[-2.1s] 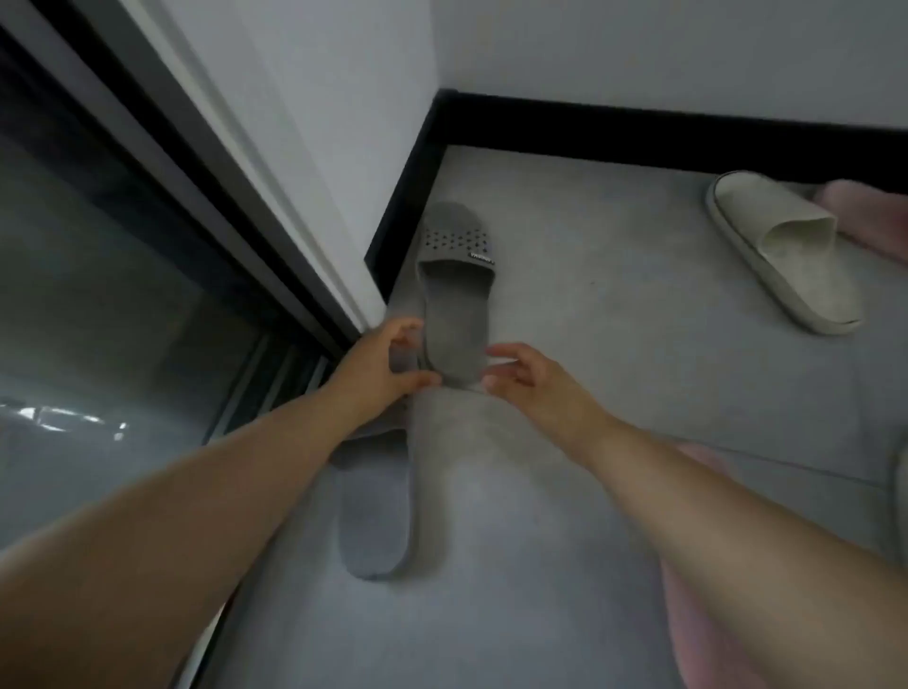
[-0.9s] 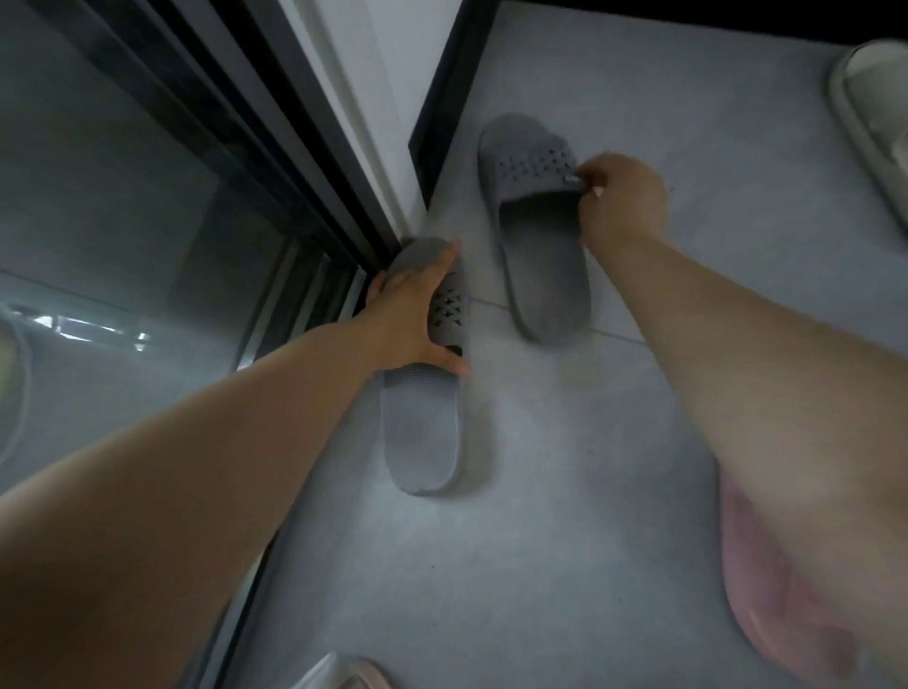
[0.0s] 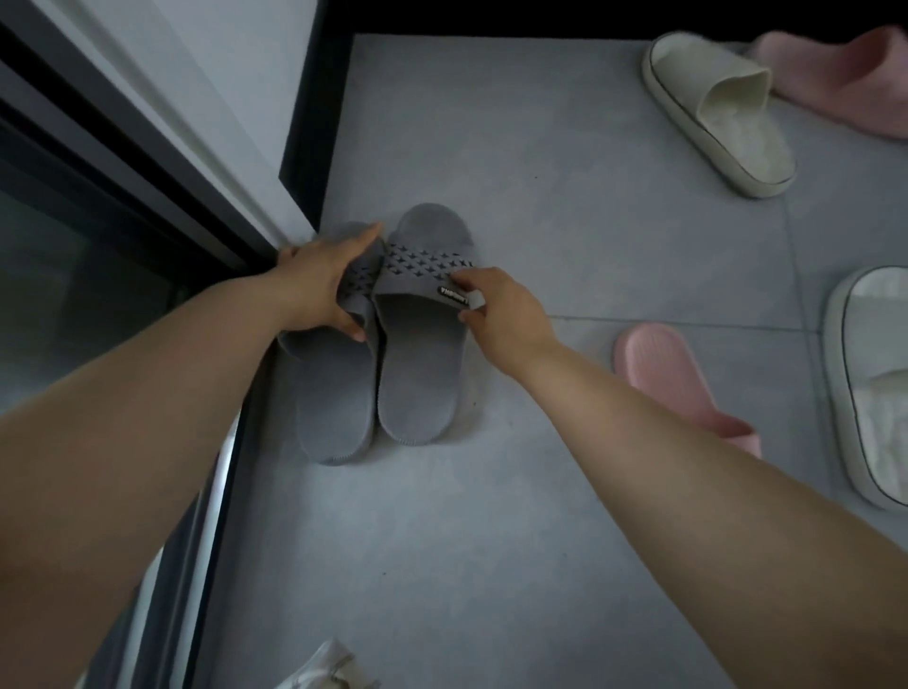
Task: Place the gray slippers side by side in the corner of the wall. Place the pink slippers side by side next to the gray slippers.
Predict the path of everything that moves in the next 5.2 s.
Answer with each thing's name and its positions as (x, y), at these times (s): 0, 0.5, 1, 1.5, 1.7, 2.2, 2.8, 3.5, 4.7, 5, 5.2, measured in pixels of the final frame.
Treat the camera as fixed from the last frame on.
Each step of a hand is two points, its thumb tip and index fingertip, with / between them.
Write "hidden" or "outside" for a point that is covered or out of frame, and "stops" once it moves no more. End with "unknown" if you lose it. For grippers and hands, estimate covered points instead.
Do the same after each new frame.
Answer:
gray perforated slipper: (338, 345) (342, 335) (279, 296) stops
pink slipper: (681, 398) (681, 398) (729, 445) (754, 392) (717, 324) (697, 316) (663, 325) (664, 366) (680, 395) (754, 370) (730, 368)
pink slipper: (844, 81) (844, 81) (844, 81) (844, 81) (844, 81) (836, 77) (894, 92) (772, 353) (683, 303) (647, 358) (646, 384)
left hand: (368, 342)/(376, 219) (387, 341)/(400, 228) (692, 375)/(708, 327) (660, 397)/(675, 361) (631, 335)/(633, 296) (683, 344)/(637, 306) (671, 350)/(620, 316) (662, 370)/(664, 281) (698, 339)/(665, 324) (708, 351)/(726, 352) (679, 336)/(676, 351)
right hand: (470, 309)/(457, 271) (466, 339)/(463, 277) (726, 493)/(705, 419) (800, 334)/(771, 291) outside (857, 110)/(859, 91) outside (761, 476)/(768, 367) (879, 268)/(879, 196) (810, 335)/(783, 267) (773, 367)/(759, 283)

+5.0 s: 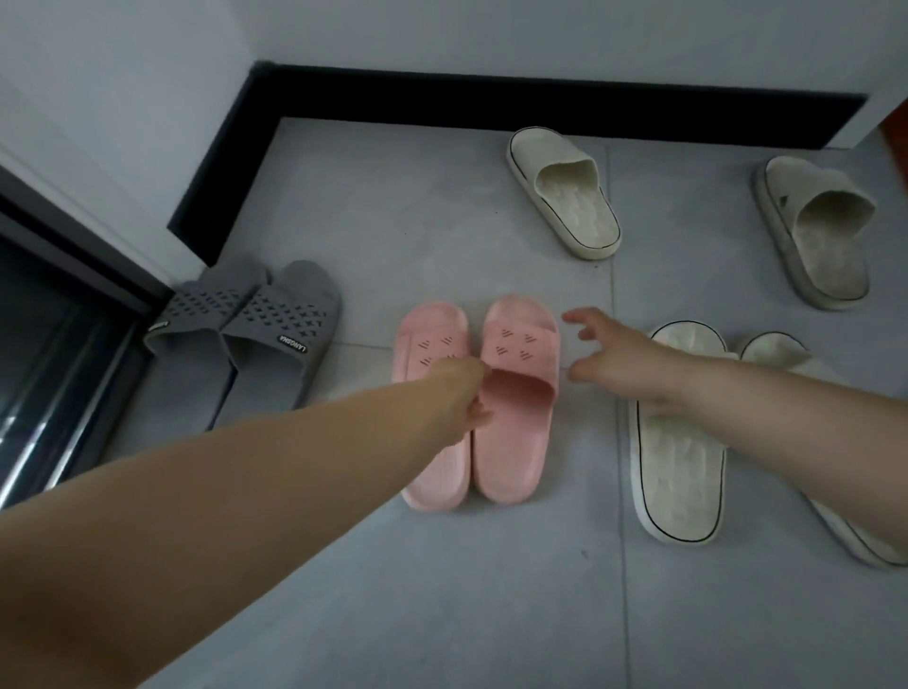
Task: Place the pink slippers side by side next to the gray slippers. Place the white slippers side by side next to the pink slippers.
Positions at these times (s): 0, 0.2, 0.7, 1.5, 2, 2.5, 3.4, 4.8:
pink slipper: (516, 398) (515, 398) (479, 387) (467, 378) stops
pink slipper: (433, 384) (433, 407) (403, 399) (408, 362) stops
white slipper with black trim: (681, 433) (681, 433) (681, 433) (681, 433) (682, 428) (686, 419) (567, 445) (559, 457)
white slipper with black trim: (565, 192) (565, 192) (565, 192) (565, 192) (565, 192) (563, 193) (654, 307) (658, 447)
white slipper with black trim: (809, 398) (809, 398) (809, 398) (809, 398) (809, 398) (809, 398) (809, 398) outside
left hand: (480, 380)/(487, 380) (459, 365)/(446, 377) (409, 386)/(402, 321) (523, 314)/(521, 287) (598, 236)/(581, 190) (575, 203)/(565, 169) (630, 324)/(647, 282) (592, 444)/(666, 361)
right hand: (561, 370)/(556, 313) (542, 398)/(547, 327) (504, 389)/(520, 323) (666, 303)/(655, 273) (742, 425)/(734, 341) (727, 405)/(726, 315) (653, 428)/(666, 346) outside

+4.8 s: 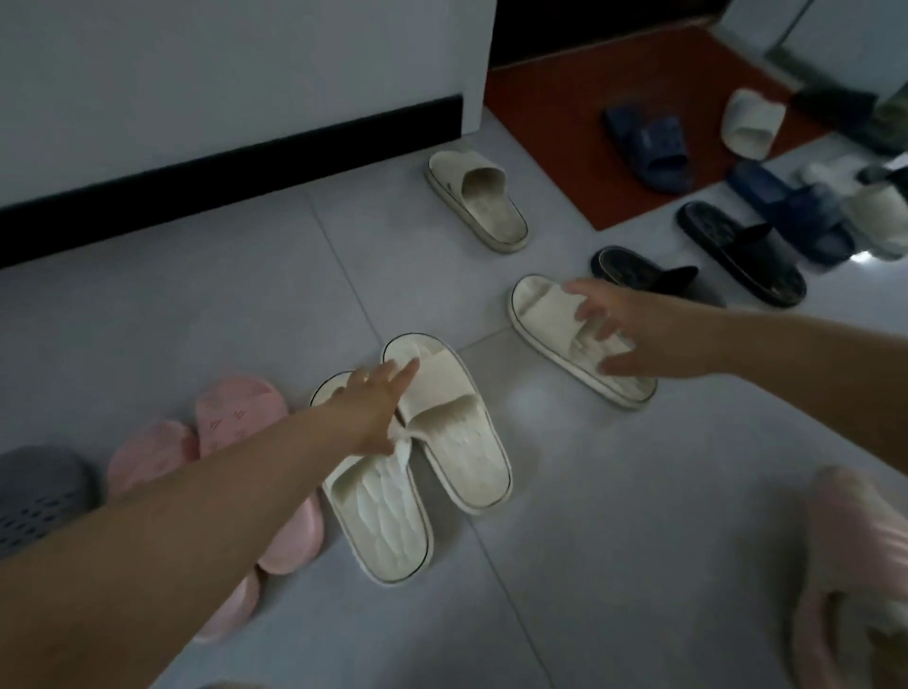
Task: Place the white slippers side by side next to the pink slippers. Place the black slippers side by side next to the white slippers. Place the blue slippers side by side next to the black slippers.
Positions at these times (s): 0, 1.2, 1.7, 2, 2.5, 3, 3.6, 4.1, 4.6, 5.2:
white slipper with black trim: (372, 480) (385, 407) (385, 407) (385, 407) (385, 407) (385, 407) (385, 407) (385, 407) (385, 407) hidden
white slipper with black trim: (448, 419) (446, 379) (446, 379) (446, 379) (446, 379) (446, 379) (446, 379) (446, 379) (446, 379) hidden
white slipper with black trim: (579, 338) (557, 345) (544, 346) (540, 351) (547, 347) (543, 347) (543, 347) (543, 347) (543, 347) hidden
white slipper with black trim: (478, 199) (478, 199) (494, 214) (559, 292) (595, 319) (586, 316) (586, 316) (586, 316) (586, 316) hidden
black slipper with white trim: (655, 280) (655, 280) (655, 280) (655, 280) (655, 280) (655, 280) (671, 291) (667, 282) (676, 274) (679, 265)
black slipper with white trim: (741, 253) (741, 253) (741, 253) (741, 253) (741, 253) (741, 253) (713, 253) (716, 243) stops
navy blue slipper: (648, 146) (648, 146) (648, 146) (648, 146) (648, 146) (648, 146) (648, 146) (648, 146) (660, 147) (793, 230)
left hand: (394, 452)/(413, 355) (549, 339)/(517, 286) (539, 345)/(499, 289) (538, 346)/(497, 291) (555, 337)/(516, 288) (693, 292)/(653, 248) (722, 287)/(668, 250) (715, 282)/(682, 265) (723, 274)/(680, 253) (813, 244)/(769, 206)
right hand: (594, 369)/(559, 287) (545, 237)/(528, 199) (546, 271)/(525, 229) (661, 375)/(606, 327) (687, 396)/(638, 353) (835, 314)/(789, 280) (734, 268)/(701, 227) (727, 201)/(705, 179) (680, 127)/(671, 124) (820, 223)/(791, 214)

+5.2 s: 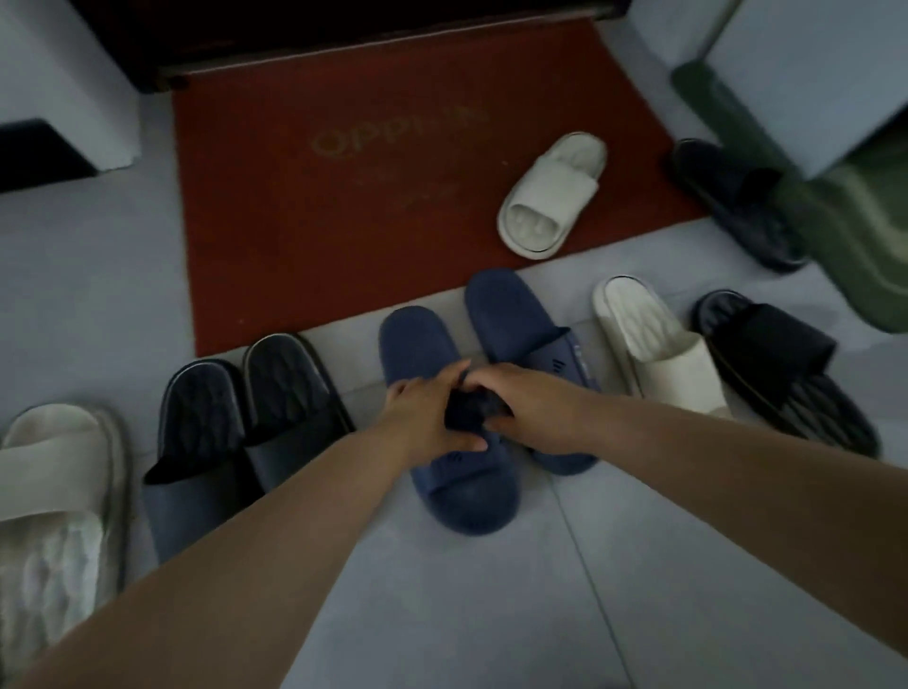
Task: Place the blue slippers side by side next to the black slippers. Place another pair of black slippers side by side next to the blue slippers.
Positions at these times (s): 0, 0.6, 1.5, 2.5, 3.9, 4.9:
navy blue slipper: (448, 419) (438, 397) stops
navy blue slipper: (532, 362) (539, 370) (500, 373) stops
white slipper with black trim: (552, 195) (552, 195) (552, 195) (568, 284) (578, 356) (570, 364)
white slipper with black trim: (658, 355) (665, 368) (700, 330) (725, 337) (687, 335) (678, 337)
black slipper with white trim: (783, 372) (783, 372) (783, 372) (783, 372) (771, 369) (700, 265)
black slipper with white trim: (738, 203) (738, 203) (738, 203) (738, 203) (738, 203) (757, 195)
left hand: (486, 444)/(467, 353) (540, 402)/(525, 332) (695, 321)/(659, 280) (598, 339)/(562, 300) (683, 358)/(671, 336) (668, 356)/(651, 330)
right hand: (479, 421)/(459, 387) (717, 411)/(698, 344) (721, 363)/(688, 304) (620, 253)/(602, 242) (829, 330)/(816, 320) (750, 216)/(734, 195)

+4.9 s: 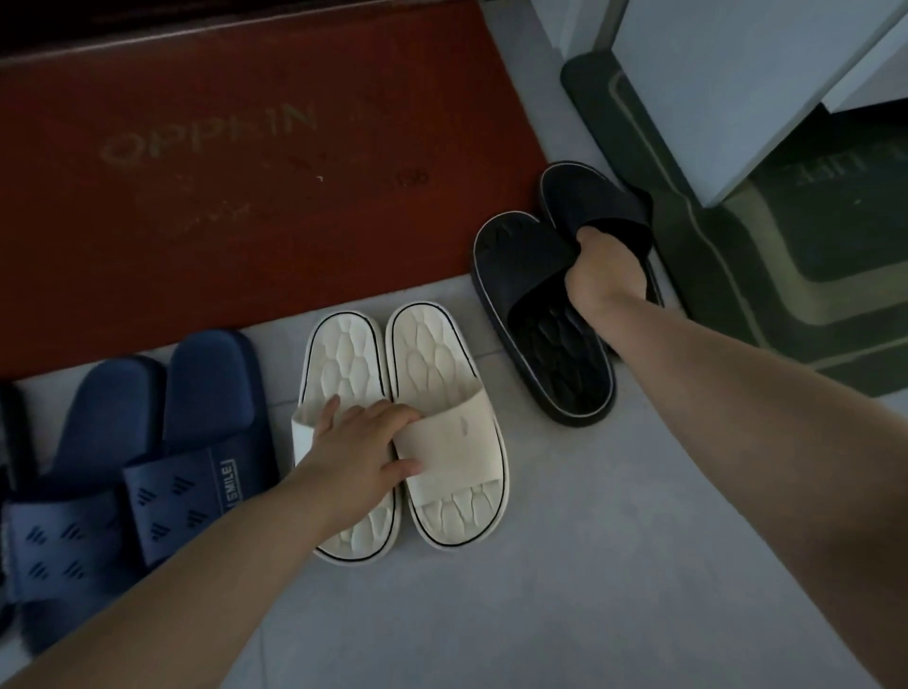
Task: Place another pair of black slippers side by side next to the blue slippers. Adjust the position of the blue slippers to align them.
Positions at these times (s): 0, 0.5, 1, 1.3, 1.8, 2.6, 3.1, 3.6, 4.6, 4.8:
navy blue slipper: (82, 497) (82, 497) (82, 497) (82, 497) (82, 497) (82, 497) (82, 497) (82, 497) (25, 557) (37, 549)
navy blue slipper: (206, 455) (206, 455) (206, 455) (206, 455) (206, 455) (206, 455) (206, 455) (206, 455) (200, 478) (205, 475)
white slipper with black trim: (345, 436) (349, 443) (340, 446) (335, 451) (326, 453) (407, 385) (436, 391) (446, 428) (412, 428) (412, 428)
white slipper with black trim: (445, 423) (447, 427) (443, 430) (441, 431) (438, 432) (346, 444) (354, 437) (354, 445) (347, 431) (347, 431)
black slipper with white trim: (542, 315) (599, 417) (571, 378) (578, 377) (571, 366) stops
black slipper with white trim: (602, 234) (670, 336) (668, 345) (668, 349) (647, 349) stops
left hand: (423, 449)/(425, 408) (429, 451)/(429, 412) (423, 454)/(427, 404) (389, 450)/(395, 394) (382, 463)/(373, 366) (246, 379)/(258, 346) (332, 442)/(303, 373) (341, 426)/(318, 356) (138, 541)/(158, 458) (126, 525)/(154, 449)
right hand: (591, 261)/(584, 230) (634, 386)/(680, 342) (631, 337)/(645, 325) (625, 359)/(658, 328) (392, 471)/(376, 387) (372, 464)/(382, 406) (453, 380)/(464, 313) (475, 421)/(478, 371) (219, 535)/(234, 493) (225, 564)/(236, 502)

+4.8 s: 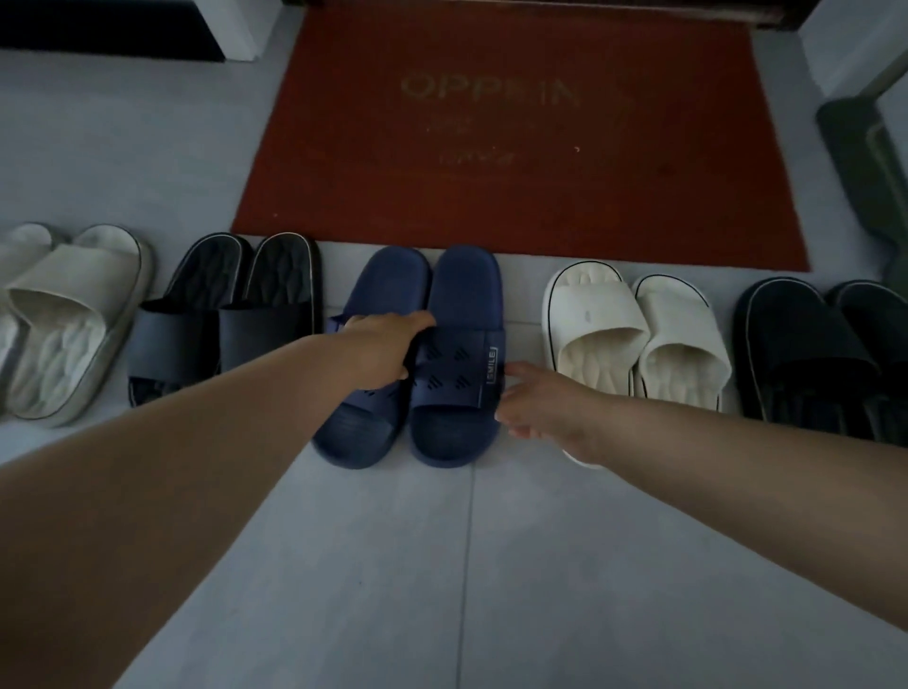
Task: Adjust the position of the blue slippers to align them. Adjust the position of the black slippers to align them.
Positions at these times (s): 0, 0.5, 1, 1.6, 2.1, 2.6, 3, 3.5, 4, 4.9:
black slipper with white trim: (184, 320) (184, 320) (184, 320) (184, 320) (184, 320) (184, 320) (184, 320) (184, 320) (184, 320) (154, 344)
black slipper with white trim: (272, 305) (272, 305) (272, 305) (272, 305) (272, 305) (272, 305) (272, 305) (272, 305) (272, 305) (266, 369)
navy blue slipper: (372, 358) (374, 367) (382, 367) (376, 370) (417, 369) (481, 368) (472, 365) (483, 375) (481, 386) (481, 386)
navy blue slipper: (458, 355) (464, 367) (468, 370) (466, 372) (486, 277) (397, 322) (388, 356) (397, 372) stops
left hand: (408, 369)/(431, 321) (410, 374)/(436, 335) (418, 383)/(438, 351) (414, 394)/(433, 348) (456, 340)/(460, 311) (463, 340)/(469, 335) (379, 341)/(377, 288) (391, 356)/(379, 293) (161, 356)/(183, 286) (155, 358)/(164, 349)
right hand: (496, 420)/(489, 381) (499, 425)/(495, 370) (517, 458)/(498, 391) (545, 483)/(531, 428) (583, 431)/(569, 392) (513, 352)/(530, 288) (496, 360)/(512, 275) (506, 371)/(505, 283) (308, 350)/(268, 283) (191, 374)/(227, 321)

